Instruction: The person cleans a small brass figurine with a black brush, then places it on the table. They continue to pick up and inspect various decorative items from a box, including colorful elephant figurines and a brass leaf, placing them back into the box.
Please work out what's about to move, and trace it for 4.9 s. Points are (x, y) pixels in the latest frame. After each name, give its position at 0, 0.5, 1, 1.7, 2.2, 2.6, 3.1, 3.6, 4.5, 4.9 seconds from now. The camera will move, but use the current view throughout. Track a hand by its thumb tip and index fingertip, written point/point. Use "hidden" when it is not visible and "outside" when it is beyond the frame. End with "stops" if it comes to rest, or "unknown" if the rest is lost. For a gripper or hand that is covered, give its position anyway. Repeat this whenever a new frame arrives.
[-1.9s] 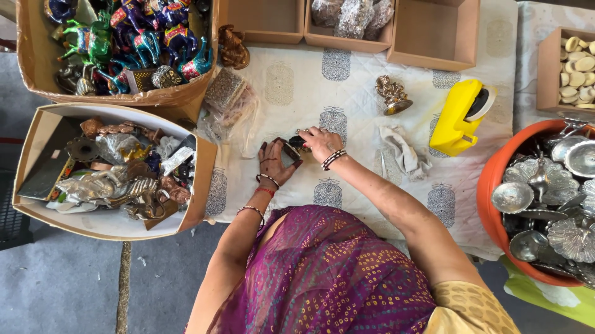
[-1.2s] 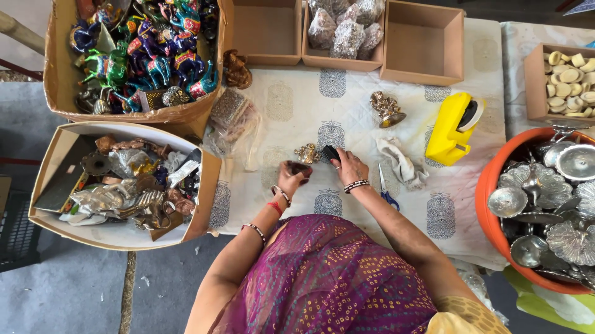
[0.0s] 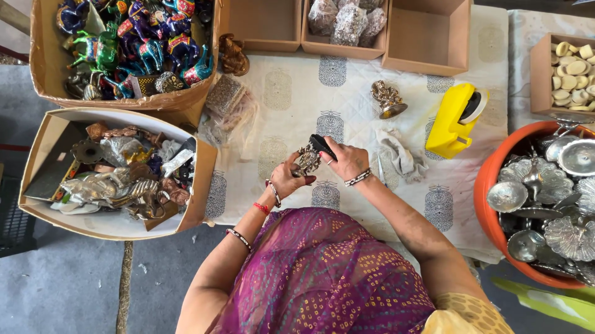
small brass figurine with rectangular base: (306, 162) (306, 153) (303, 162) (304, 161) (303, 158) (306, 160) (303, 157) (302, 156) (308, 159) (293, 168)
black brush: (322, 147) (306, 165) (321, 147) (321, 146) (311, 160) (309, 161) (319, 145) (317, 148) (329, 155) (345, 162)
left hand: (313, 181)/(300, 152) (308, 173)/(298, 149) (306, 172)/(301, 154) (294, 168)/(298, 154) (297, 166)/(301, 155) (297, 169)/(302, 156) (298, 165)/(299, 153) (294, 166)/(298, 151) (295, 169)/(302, 155) (271, 159)/(265, 153)
right hand: (320, 154)/(324, 138) (311, 171)/(309, 149) (318, 155)/(321, 139) (318, 153)/(324, 135) (313, 164)/(316, 143) (312, 167)/(314, 146) (314, 157)/(318, 140) (317, 152)/(324, 134) (327, 162)/(329, 147) (392, 103)/(411, 87)

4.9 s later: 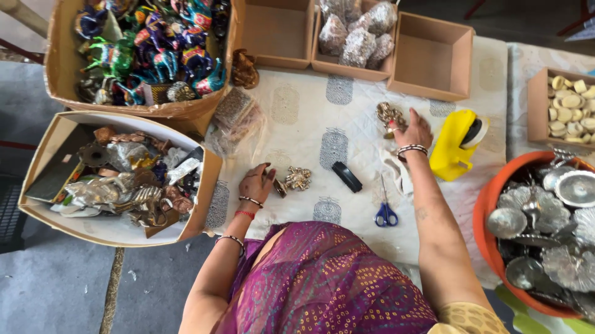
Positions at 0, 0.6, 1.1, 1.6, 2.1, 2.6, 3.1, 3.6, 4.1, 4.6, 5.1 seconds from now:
brass figurine with round base: (390, 119) (325, 138) (293, 129) (295, 126) (289, 131) (277, 95) (284, 109) (287, 114) (285, 108) (276, 87) (273, 83)
right hand: (394, 122)/(412, 108) (328, 130)/(346, 126) (299, 121)/(310, 119) (284, 122)/(304, 111) (283, 138)/(293, 117) (276, 99)/(281, 83) (272, 101)/(292, 81) (300, 121)/(280, 100) (283, 108)/(295, 87) (277, 83)/(280, 68) (289, 106)/(298, 77)

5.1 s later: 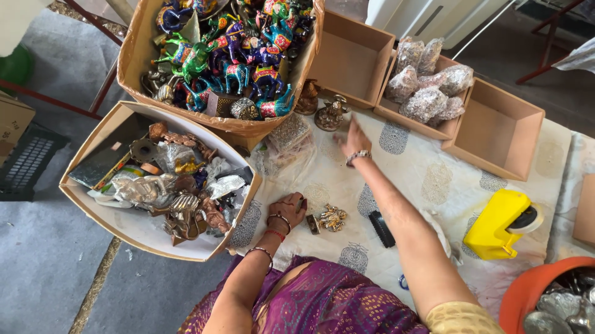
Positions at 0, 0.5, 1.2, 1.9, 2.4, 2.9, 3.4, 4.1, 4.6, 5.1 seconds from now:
black brush: (381, 229) (381, 229) (379, 223) (370, 219) (367, 216) (367, 209) stops
ribbed brass ornament: (165, 92) (165, 92) (165, 92) (165, 92) (166, 97) (167, 102) (169, 107) (185, 146) (197, 174) hidden
ornate metal ornament with black square base: (244, 109) (244, 109) (244, 109) (244, 109) (244, 109) (244, 109) (244, 109) (221, 104) (203, 99) (180, 136)
left hand: (304, 203)/(299, 199) (303, 203)/(297, 198) (303, 199)/(297, 193) (315, 215)/(310, 205) (185, 83)/(182, 80) (174, 82)/(171, 79) (159, 97)/(163, 85) (260, 112)/(254, 96) (219, 106)/(199, 88) (279, 68)/(276, 51)
right hand: (338, 139)/(354, 113) (364, 223)/(370, 200) (373, 214)/(382, 200) (370, 212)/(379, 202) (371, 213)/(381, 203) (370, 211)/(380, 200) (374, 212)/(383, 202) (372, 213)/(381, 202) stops

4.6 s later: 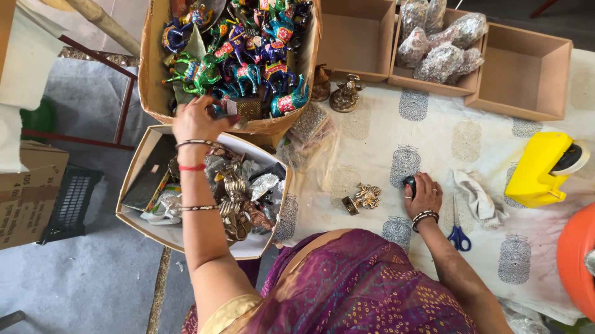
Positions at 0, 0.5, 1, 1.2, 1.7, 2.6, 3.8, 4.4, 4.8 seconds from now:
ornate metal ornament with black square base: (223, 110) (210, 152) stops
teal painted elephant figurine: (279, 31) (279, 31) (279, 31) (279, 31) (279, 31) (279, 31) (268, 34) (268, 41) (268, 41)
left hand: (239, 114)/(216, 101) (286, 63)/(280, 46) (288, 42)/(277, 33) (285, 36)/(279, 34) (279, 21)/(278, 9) (288, 49)/(288, 50) (289, 47)/(286, 34) (235, 49)/(226, 35) (239, 38)/(223, 25)

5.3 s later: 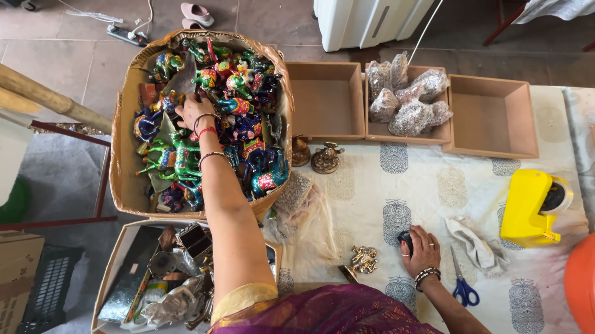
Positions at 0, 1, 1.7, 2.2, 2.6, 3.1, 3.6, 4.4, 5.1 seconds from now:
silver swan and green peacock ornament bunch: hidden hidden (181, 91) (151, 278) (153, 278) (143, 287) stops
purple painted elephant figurine: (245, 128) (245, 128) (245, 128) (245, 128) (245, 128) (245, 128) (245, 128) (217, 134) (233, 150)
left hand: (204, 98)/(198, 98) (207, 99)/(204, 96) (157, 81)/(147, 76) (123, 237)/(132, 239) (135, 254)/(132, 267) (181, 216)/(170, 216) (236, 177)/(227, 160) (234, 155)/(224, 128) (231, 124)/(236, 116)

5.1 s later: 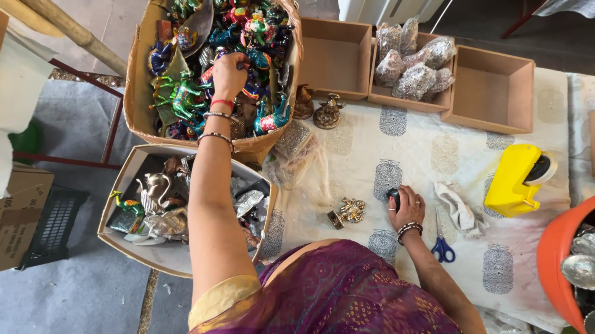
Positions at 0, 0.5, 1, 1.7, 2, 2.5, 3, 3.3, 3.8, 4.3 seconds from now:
purple painted elephant figurine: (244, 67) (256, 48) (243, 85) (243, 85) (243, 85) (243, 85) (243, 85) hidden hidden hidden
dark brown boxy ornament: hidden hidden hidden hidden hidden (205, 106) (194, 152) (188, 178) stops
left hand: (242, 65)/(248, 58) (231, 47)/(227, 22) (247, 97)/(249, 91) (240, 100)/(236, 92) (251, 108)/(234, 87) (191, 106)/(194, 92) (240, 115)/(243, 107) (251, 98)/(259, 84) (257, 105)/(256, 105) (261, 107)/(255, 104)
right hand: (391, 199)/(399, 188) (392, 200)/(400, 188) (392, 199)/(400, 188) (392, 199)/(401, 188) (393, 200)/(401, 188) (395, 199)/(403, 189) (395, 199)/(403, 188) (394, 200)/(403, 188) (391, 182)/(398, 174) (350, 177)/(352, 168)

